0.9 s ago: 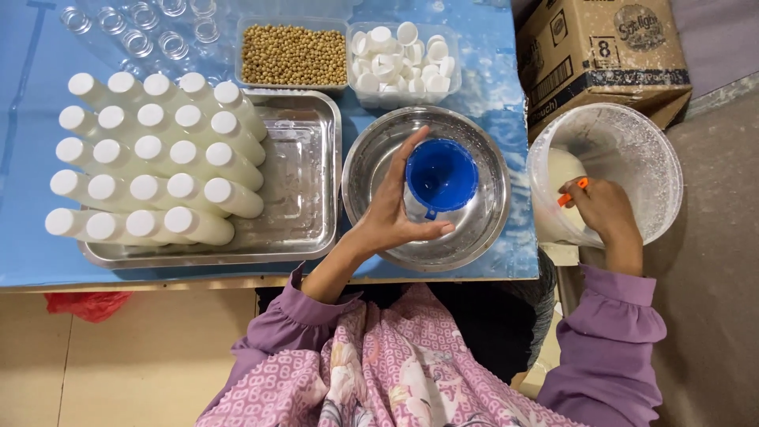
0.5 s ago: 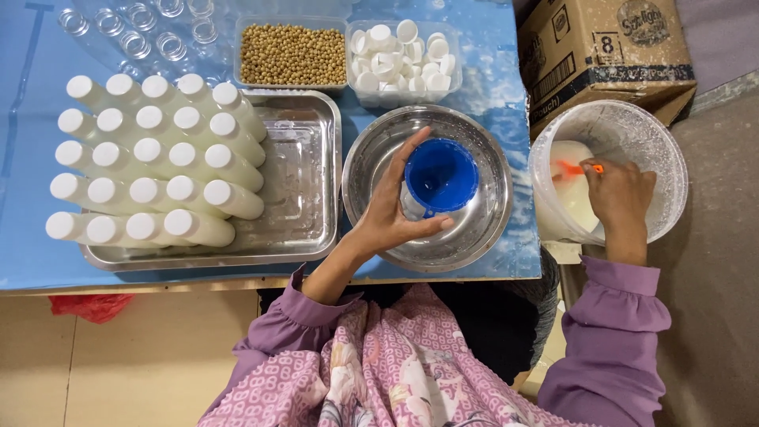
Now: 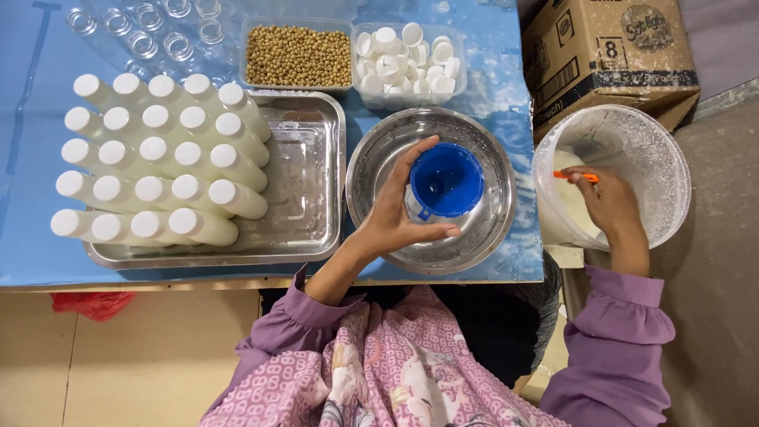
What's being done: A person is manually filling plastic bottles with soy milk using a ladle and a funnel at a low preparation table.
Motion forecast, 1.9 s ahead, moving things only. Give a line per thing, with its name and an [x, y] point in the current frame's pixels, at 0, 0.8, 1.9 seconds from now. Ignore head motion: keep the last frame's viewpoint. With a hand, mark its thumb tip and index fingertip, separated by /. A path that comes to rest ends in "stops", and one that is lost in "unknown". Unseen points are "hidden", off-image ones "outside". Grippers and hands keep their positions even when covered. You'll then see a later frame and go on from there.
orange-handled ladle: [572, 176] [572, 177] [591, 181]
right hand: [574, 177]/[567, 175] [575, 171]/[567, 176] [590, 174]/[594, 178]

